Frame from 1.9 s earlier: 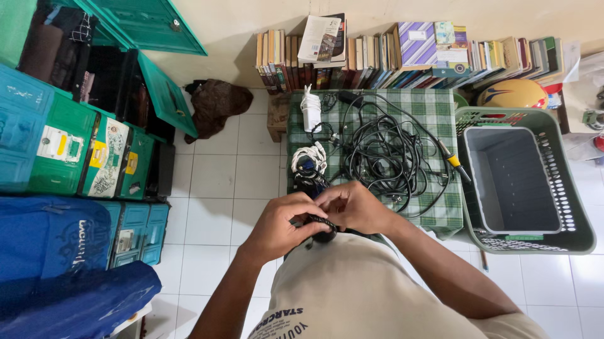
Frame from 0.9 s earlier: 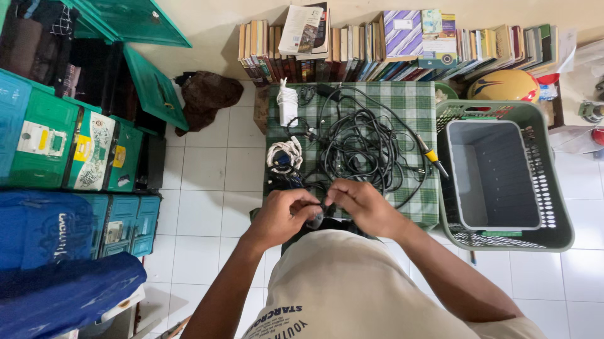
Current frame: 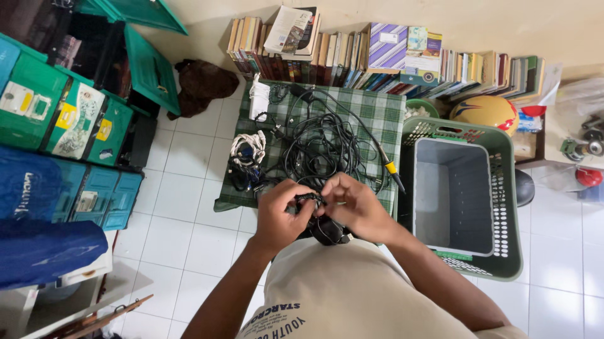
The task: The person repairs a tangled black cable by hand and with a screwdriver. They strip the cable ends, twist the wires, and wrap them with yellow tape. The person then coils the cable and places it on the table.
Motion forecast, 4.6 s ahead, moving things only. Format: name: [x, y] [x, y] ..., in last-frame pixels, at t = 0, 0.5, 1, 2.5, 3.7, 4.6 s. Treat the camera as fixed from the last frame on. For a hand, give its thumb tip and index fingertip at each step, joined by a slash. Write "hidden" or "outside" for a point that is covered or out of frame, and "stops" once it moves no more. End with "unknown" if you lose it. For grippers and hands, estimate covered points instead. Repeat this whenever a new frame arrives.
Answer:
black wired computer mouse: [327, 231] [327, 227] [340, 232] [340, 211] [315, 216] [242, 178]
left hand: [312, 199]/[311, 194] [330, 207]/[322, 199] [324, 196]/[325, 199] [321, 207]/[325, 202] [289, 179]/[291, 184] [245, 157]/[255, 165]
right hand: [326, 209]/[323, 192] [334, 200]/[336, 198] [346, 173]/[343, 165] [335, 190]/[326, 188] [312, 194]/[308, 187] [244, 183]/[239, 170]

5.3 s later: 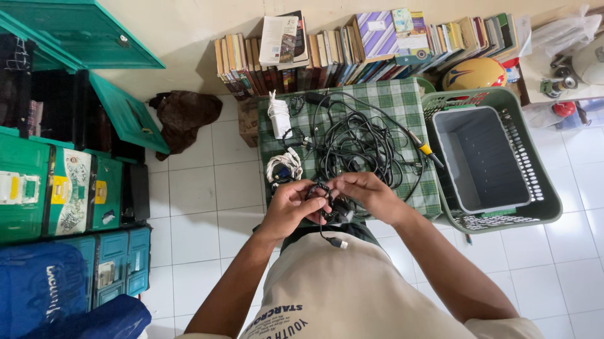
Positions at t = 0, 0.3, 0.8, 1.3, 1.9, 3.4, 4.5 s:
black wired computer mouse: [338, 209] [358, 229] [355, 234] [360, 242] [326, 230] [331, 206] [333, 206]
left hand: [321, 200]/[325, 194] [331, 202]/[325, 198] [331, 198]/[320, 192] [329, 197]/[334, 200] [327, 206]/[327, 213] [318, 196]/[315, 207] [329, 204]/[330, 194]
right hand: [339, 184]/[326, 187] [341, 203]/[329, 197] [341, 204]/[335, 197] [349, 207]/[352, 201] [363, 207]/[353, 206] [336, 187]/[338, 187] [343, 198]/[330, 188]

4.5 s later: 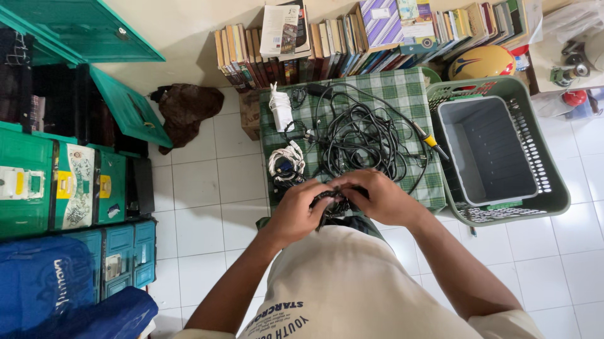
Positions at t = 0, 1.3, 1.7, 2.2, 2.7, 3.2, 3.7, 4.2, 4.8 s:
black wired computer mouse: [335, 202] [347, 171] [332, 164] [307, 158] [316, 174] [307, 179] [276, 162] stops
left hand: [331, 200]/[332, 189] [321, 196]/[325, 203] [332, 202]/[330, 198] [320, 191]/[323, 189] [322, 199]/[319, 194] [313, 206]/[308, 205] [287, 168]/[285, 171] [295, 167]/[288, 164] [353, 195]/[347, 191]
right hand: [345, 193]/[332, 184] [351, 195]/[351, 193] [345, 192]/[346, 184] [330, 216]/[325, 197] [328, 205]/[331, 193] [323, 205]/[328, 201] [318, 188]/[321, 174] [401, 158]/[402, 156] [418, 130]/[425, 123]

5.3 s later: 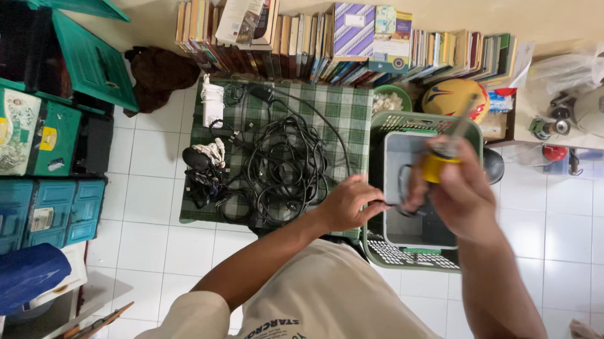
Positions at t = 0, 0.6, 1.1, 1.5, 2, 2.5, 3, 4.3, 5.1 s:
yellow and black corded soldering iron: [438, 166] [396, 160] [374, 157] [350, 168] [389, 200] [309, 224] [302, 239] [267, 221] [198, 220]
left hand: [384, 210]/[378, 199] [284, 157]/[272, 168] [189, 169]/[183, 168] [303, 187]/[330, 187] [231, 160]/[245, 177] [287, 251]/[294, 246] [277, 250]/[275, 251] [250, 214]/[249, 202] [167, 217]/[179, 206]
right hand: [453, 173]/[432, 146] outside/[601, 207] [369, 157]/[372, 152] [354, 163]/[344, 151] [396, 196]/[376, 186] [305, 217]/[298, 192] [304, 229]/[296, 210] [321, 227]/[298, 230] [332, 198]/[331, 212]

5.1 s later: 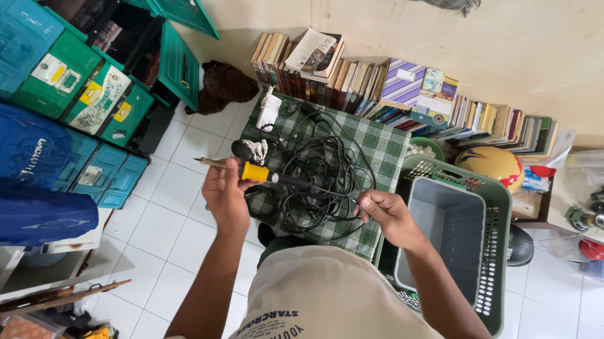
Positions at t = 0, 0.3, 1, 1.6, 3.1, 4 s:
yellow and black corded soldering iron: [255, 173] [272, 178] [302, 214] [244, 179] [250, 185] [264, 180]
left hand: [231, 164]/[240, 161] [253, 169]/[261, 173] [311, 200]/[307, 193] [261, 172]/[266, 173] [267, 179]/[269, 189] [273, 181]/[272, 182]
right hand: [363, 199]/[358, 214] [349, 203]/[341, 211] [333, 189]/[328, 194] [278, 178]/[283, 169] [270, 171]/[276, 171] [290, 189]/[298, 163]

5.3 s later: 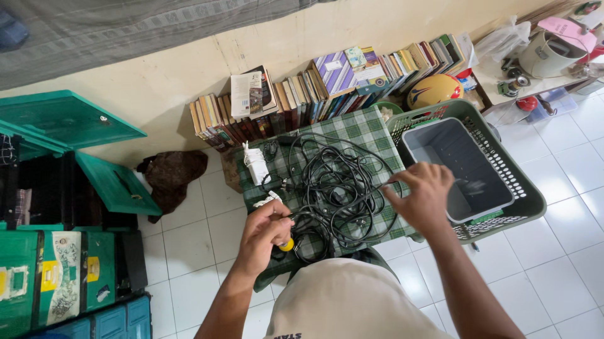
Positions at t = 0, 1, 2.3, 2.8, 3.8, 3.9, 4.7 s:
yellow and black corded soldering iron: [285, 244] hidden [300, 255] [294, 254] [281, 254] [294, 249] [281, 262]
left hand: [286, 220]/[287, 223] [309, 220]/[315, 225] [316, 230]/[315, 240] [314, 237]/[313, 247] [283, 232]/[280, 248] [290, 235]/[285, 250] [293, 229]/[302, 246]
right hand: [381, 187]/[390, 183] [316, 221]/[316, 218] [318, 225]/[334, 211] [323, 223]/[368, 154] [348, 202]/[349, 158] [347, 192]/[346, 160] [301, 220]/[304, 214]

